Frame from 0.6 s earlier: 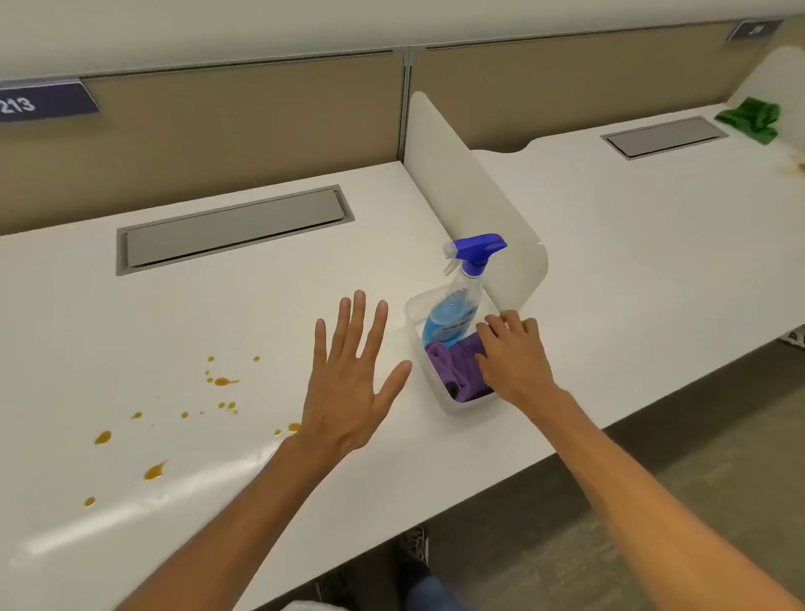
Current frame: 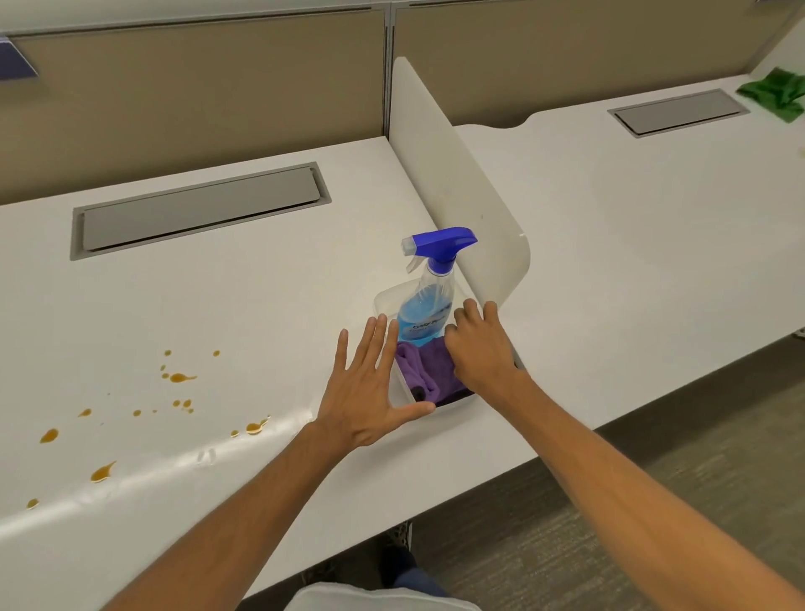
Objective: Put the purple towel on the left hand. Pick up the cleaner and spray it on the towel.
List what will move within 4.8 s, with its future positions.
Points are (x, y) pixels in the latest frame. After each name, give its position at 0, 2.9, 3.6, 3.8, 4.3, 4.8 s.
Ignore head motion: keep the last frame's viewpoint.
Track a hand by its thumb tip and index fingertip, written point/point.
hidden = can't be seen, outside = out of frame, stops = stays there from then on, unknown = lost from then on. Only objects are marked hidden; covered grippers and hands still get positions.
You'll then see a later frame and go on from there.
purple towel with black trim: (433, 370) (257, 377) (279, 395) (279, 399) (268, 394) (245, 388)
blue cleaner spray bottle: (430, 292) (430, 292) (430, 292) (427, 293) (449, 274) (388, 442)
left hand: (433, 397)/(395, 318) (267, 254)/(277, 269) (274, 280)/(284, 290) (278, 283)/(287, 291) (255, 280)/(269, 283) (238, 277)/(252, 280)
right hand: (453, 356)/(457, 332) (259, 470)/(215, 437) (423, 296)/(439, 248) (415, 270)/(421, 253) (408, 223)/(420, 200) (307, 396)/(312, 388)

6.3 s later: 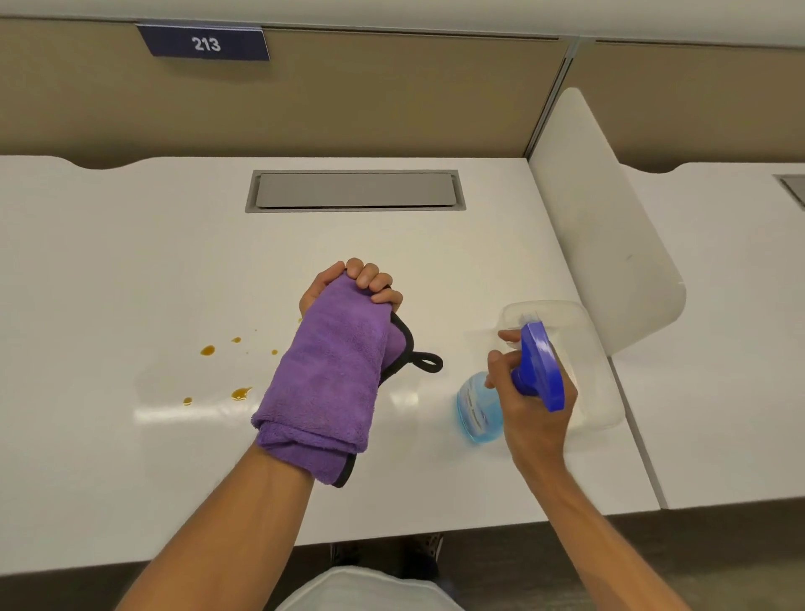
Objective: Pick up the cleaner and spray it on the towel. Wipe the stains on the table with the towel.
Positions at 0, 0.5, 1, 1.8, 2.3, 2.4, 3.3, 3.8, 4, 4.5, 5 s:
purple towel with black trim: (332, 374) (331, 376) (336, 370) (254, 369) (385, 306) (393, 317) (358, 313) (268, 311) (307, 307) (370, 380) (291, 321)
left hand: (353, 267)/(361, 276) (352, 267)/(362, 277) (360, 260)/(366, 270) (241, 268)/(264, 259) (198, 304)/(191, 281) (180, 330)/(162, 306) (123, 374)/(122, 344) (138, 364)/(137, 333) (149, 361)/(145, 330) (147, 361)/(145, 331) (140, 366)/(144, 335)
right hand: (495, 357)/(512, 342) (483, 349)/(503, 329) (517, 412)/(567, 387) (268, 364)/(268, 343) (402, 337)/(400, 299) (409, 354)/(405, 315) (337, 319)/(342, 287) (260, 336)/(247, 303) (294, 324)/(292, 292) (343, 389)/(365, 358) (268, 335)/(276, 301)

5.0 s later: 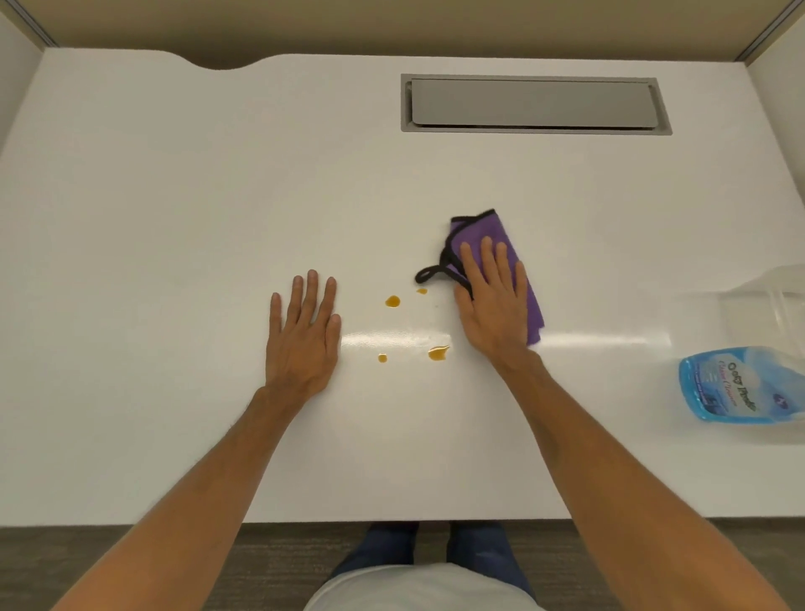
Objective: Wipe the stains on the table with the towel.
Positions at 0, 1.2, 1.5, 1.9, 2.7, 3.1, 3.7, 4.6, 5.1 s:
purple towel with black trim: (493, 273) (395, 329) (396, 365) (504, 290) (426, 309) (410, 402) (477, 310) (420, 373) (464, 374)
left hand: (330, 317)/(324, 281) (296, 330)/(296, 295) (311, 332)/(300, 297) (318, 336)/(310, 299) (316, 336)/(309, 298) (311, 336)/(309, 298) (311, 336)/(309, 298) (389, 363)/(392, 300) (410, 368)/(405, 346)
right hand: (464, 288)/(471, 247) (368, 344)/(366, 309) (384, 399)/(361, 366) (476, 305)/(475, 271) (394, 320)/(400, 283) (393, 436)/(372, 400) (455, 331)/(442, 295) (452, 384)/(464, 329) (502, 377)/(517, 364)

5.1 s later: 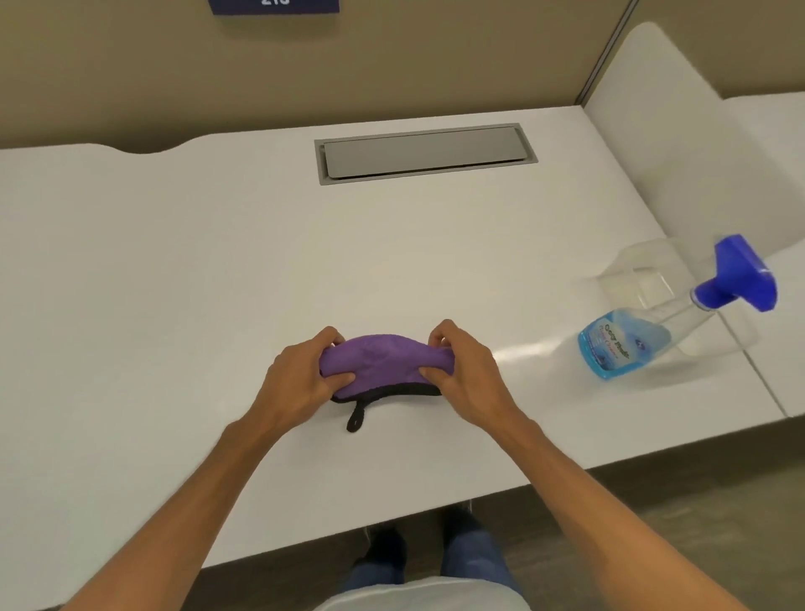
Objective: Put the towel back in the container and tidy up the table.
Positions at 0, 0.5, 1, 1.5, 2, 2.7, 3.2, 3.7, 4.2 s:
purple towel with black trim: (386, 365) (565, 358) (780, 394) outside (734, 321) (791, 318) outside stops
blue cleaner spray bottle: (663, 324) (663, 324) (663, 324) (663, 324) (663, 324) (663, 324) (663, 324) (700, 287) (771, 220)
left hand: (349, 377)/(340, 358) (508, 370)/(492, 337) (701, 429)/(689, 372) (792, 319)/(766, 279) (704, 325)/(693, 307) (767, 363)/(764, 320) (640, 360)/(610, 306) (607, 348)/(581, 290) (626, 344)/(599, 284)
right hand: (428, 369)/(435, 354) (575, 369)/(603, 333) (783, 403)/(782, 372) outside (731, 315)/(721, 308) (754, 318)/(758, 283) (659, 322)/(677, 291) (706, 270)/(717, 274) (794, 185)/(796, 172)

